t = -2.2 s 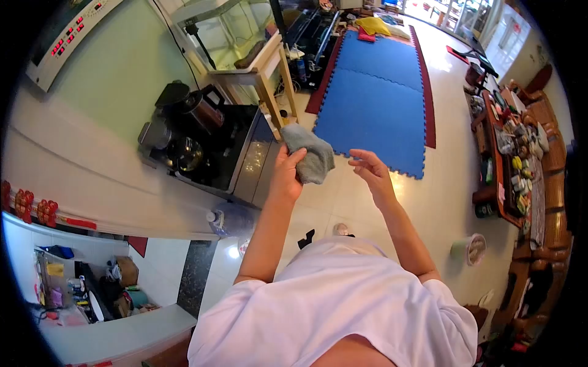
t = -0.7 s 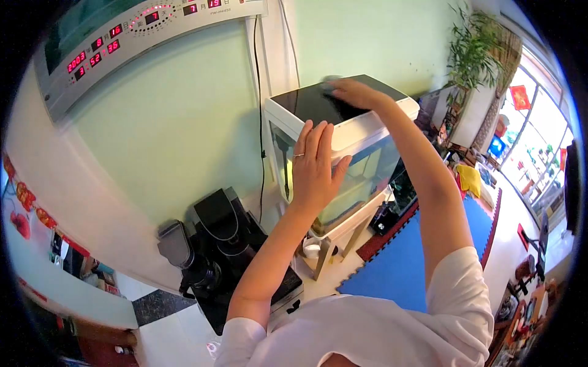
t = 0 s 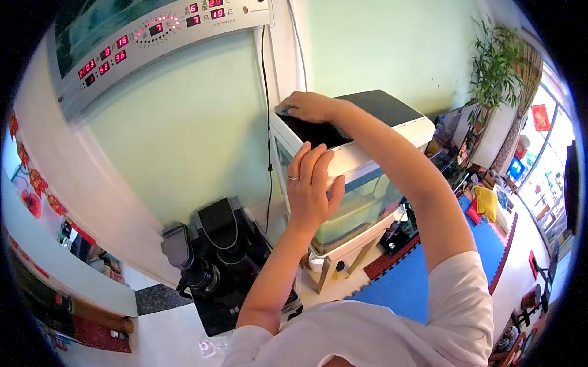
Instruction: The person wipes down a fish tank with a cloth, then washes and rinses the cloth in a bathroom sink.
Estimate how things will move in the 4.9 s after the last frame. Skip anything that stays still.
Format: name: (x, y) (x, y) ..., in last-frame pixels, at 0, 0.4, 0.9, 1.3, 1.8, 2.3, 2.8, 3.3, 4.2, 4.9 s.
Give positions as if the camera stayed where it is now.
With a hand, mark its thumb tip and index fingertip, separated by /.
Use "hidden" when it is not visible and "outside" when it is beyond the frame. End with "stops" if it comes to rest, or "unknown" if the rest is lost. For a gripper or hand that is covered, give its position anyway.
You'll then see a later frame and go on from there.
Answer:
grey-blue cloth: (283, 110) (350, 92) (336, 97) (375, 90) (380, 115) (360, 139) (404, 112) (375, 135) (399, 111) (380, 114)
left hand: (338, 175)/(331, 153) (338, 178)/(330, 155) (339, 176)/(331, 154) (340, 175)/(330, 154) (343, 176)/(333, 155) (342, 174)/(330, 154) (338, 175)/(332, 155) (339, 176)/(331, 155) (338, 150)/(339, 140) (343, 165)/(343, 156)
right hand: (289, 113)/(281, 107) (356, 96)/(357, 95) (348, 105)/(337, 97) (378, 100)/(376, 97) (393, 130)/(387, 124) (371, 168)/(366, 150) (416, 116)/(410, 111) (391, 147)/(382, 135) (402, 131)/(401, 107) (392, 126)/(389, 117)

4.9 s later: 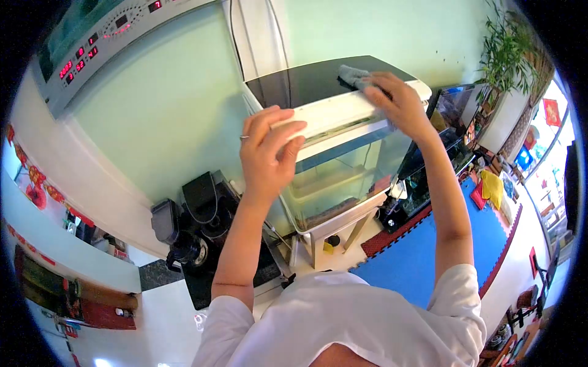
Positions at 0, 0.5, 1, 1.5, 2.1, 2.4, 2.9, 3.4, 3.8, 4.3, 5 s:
grey-blue cloth: (356, 78) (265, 98) (251, 111) (237, 94) (254, 131) (255, 145) (277, 188) (262, 144) (265, 163) (289, 216) (314, 230)
left hand: (302, 136)/(301, 125) (296, 146)/(295, 135) (269, 120)/(246, 99) (250, 104)/(240, 93) (266, 151)/(259, 139) (268, 154)/(263, 147) (288, 193)/(281, 188) (282, 176)/(270, 152) (276, 177)/(272, 167) (305, 228)/(300, 221) (308, 237)/(308, 234)
right hand: (369, 90)/(369, 81) (286, 118)/(283, 100) (248, 95)/(247, 79) (284, 105)/(280, 91) unknown

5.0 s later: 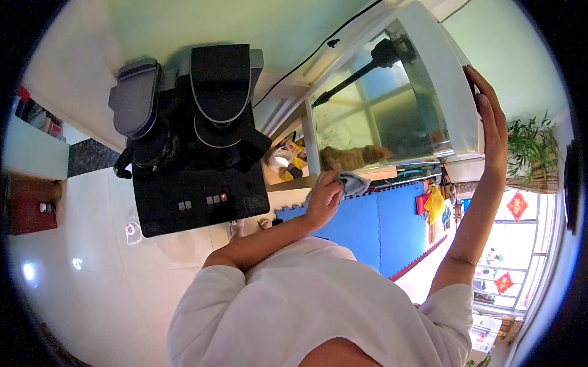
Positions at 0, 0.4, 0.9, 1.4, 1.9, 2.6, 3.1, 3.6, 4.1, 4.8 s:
grey-blue cloth: (349, 185) (323, 175) (317, 131) (316, 156) (340, 199) (380, 182) (348, 175) (360, 172) (358, 171) (381, 173)
left hand: (337, 190)/(341, 188) (319, 172)/(320, 162) (329, 151)/(325, 139) (326, 174)/(321, 168) (340, 202)/(338, 199) (417, 199)/(429, 195) (471, 158)/(494, 154) (468, 155)/(492, 155) (473, 151)/(490, 148) (474, 154)/(492, 153)
right hand: (482, 95)/(470, 72) (482, 96)/(471, 72) (483, 97)/(472, 73) (484, 97)/(474, 74) (427, 196)/(430, 188) (383, 183)/(386, 176) (341, 183)/(357, 175) (364, 174)/(371, 173) (363, 171)/(369, 167) (378, 174)/(390, 171)

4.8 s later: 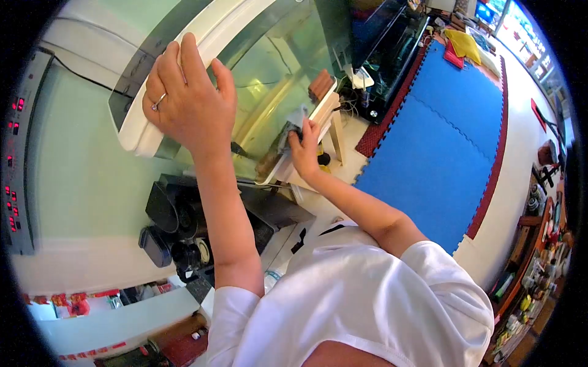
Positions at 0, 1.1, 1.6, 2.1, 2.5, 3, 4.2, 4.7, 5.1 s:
grey-blue cloth: (293, 128) (287, 26) (330, 76) (312, 22) outside outside (267, 53) (287, 63) (311, 70)
left hand: (209, 60)/(193, 38) (212, 51)/(188, 29) outside outside outside outside outside outside outside
right hand: (290, 133)/(300, 115) (300, 47)/(294, 12) (329, 68)/(326, 72) (324, 28)/(307, 20) outside outside (268, 50)/(267, 61) (293, 69)/(293, 70) (317, 75)/(313, 76)

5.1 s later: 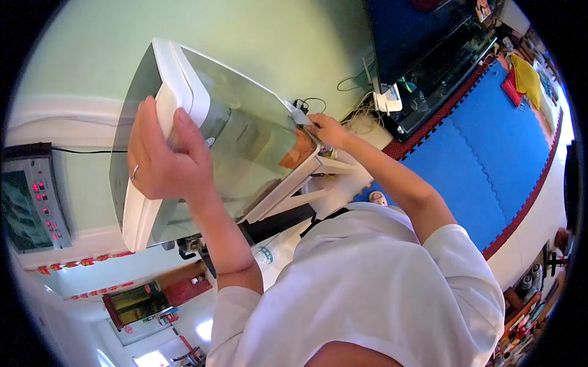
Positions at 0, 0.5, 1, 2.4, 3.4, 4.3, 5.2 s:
grey-blue cloth: (301, 119) (318, 138) (321, 142) (264, 206) (239, 232) (201, 238) (151, 234)
left hand: (176, 106)/(153, 100) (182, 102)/(153, 101) (166, 223)/(153, 219) (188, 239)/(161, 232) (192, 242)/(174, 228) (206, 244)/(194, 232) (167, 245)/(149, 236)
right hand: (306, 129)/(303, 126) (320, 142)/(320, 136) (319, 150)/(325, 147) (265, 211)/(268, 198) (239, 245)/(233, 232) (222, 243)/(212, 238) (135, 247)/(124, 232)

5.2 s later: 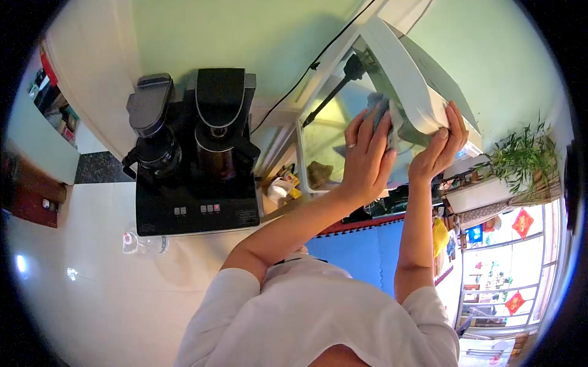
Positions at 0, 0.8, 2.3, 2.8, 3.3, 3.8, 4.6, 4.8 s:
grey-blue cloth: (383, 115) (310, 94) (324, 176) (332, 170) (329, 162) (409, 104) (434, 73) (448, 90)
left hand: (390, 151)/(387, 115) (318, 106)/(313, 100) (334, 197)/(324, 176) (344, 187)/(347, 170) (343, 183)/(337, 163) (405, 128)/(402, 89) (433, 76)/(437, 67) (444, 95)/(455, 72)
right hand: (448, 130)/(448, 107) (446, 130)/(452, 106) (446, 130)/(452, 108) (447, 130)/(452, 108) (447, 131)/(450, 107) (444, 129)/(447, 110) (447, 140)/(455, 118) (480, 129)/(492, 110)

